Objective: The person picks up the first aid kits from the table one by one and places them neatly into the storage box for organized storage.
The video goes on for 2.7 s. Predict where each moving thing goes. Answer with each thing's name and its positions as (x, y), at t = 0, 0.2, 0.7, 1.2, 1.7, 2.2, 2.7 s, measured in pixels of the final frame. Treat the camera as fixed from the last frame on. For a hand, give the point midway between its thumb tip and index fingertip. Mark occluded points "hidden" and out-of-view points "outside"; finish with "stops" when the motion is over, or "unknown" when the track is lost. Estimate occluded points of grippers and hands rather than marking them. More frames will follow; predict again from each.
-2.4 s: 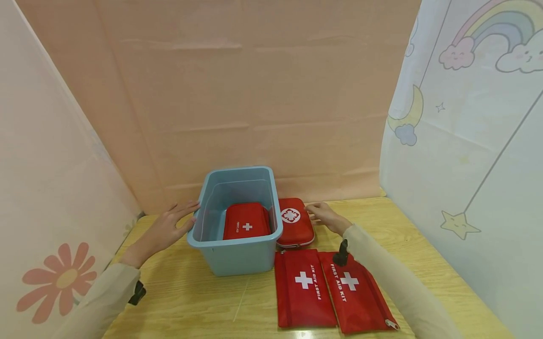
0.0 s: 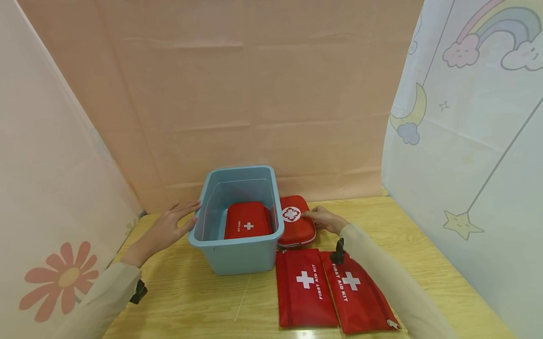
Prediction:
red hard-shell first aid case with round emblem: (294, 220) (294, 220) (294, 219) (295, 218) (297, 210) (300, 205) (301, 198)
right hand: (307, 220) (308, 218) (309, 216) (312, 213) (313, 208) (316, 204) (319, 197)

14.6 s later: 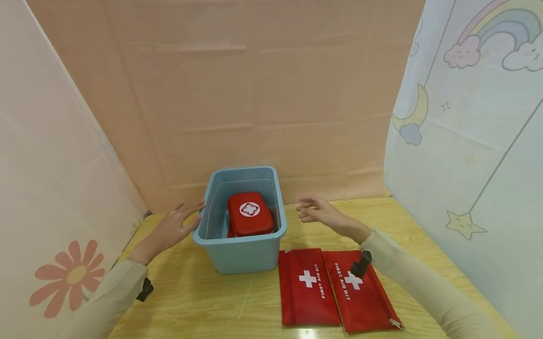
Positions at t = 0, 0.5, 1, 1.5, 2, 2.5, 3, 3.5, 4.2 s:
right hand: (305, 208) (312, 216) (320, 226) (332, 232) (344, 235) (354, 237) (364, 241) (373, 249) (371, 258)

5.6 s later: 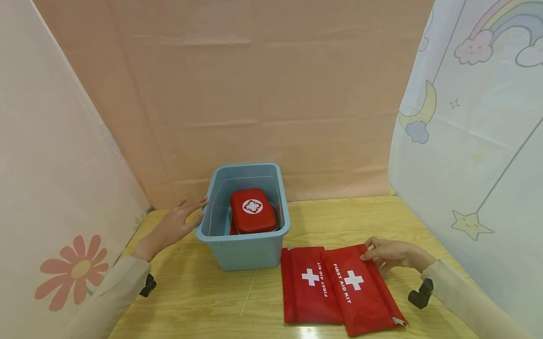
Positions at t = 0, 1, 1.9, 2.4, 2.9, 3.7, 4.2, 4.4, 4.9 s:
flat red first aid zipper pouch: (361, 288) (362, 282) (359, 269) (356, 261) (352, 256) (347, 246) (346, 238) (344, 234) (340, 222)
right hand: (370, 259) (370, 256) (367, 243) (365, 233) (364, 226) (358, 218) (355, 212) (355, 209) (352, 198)

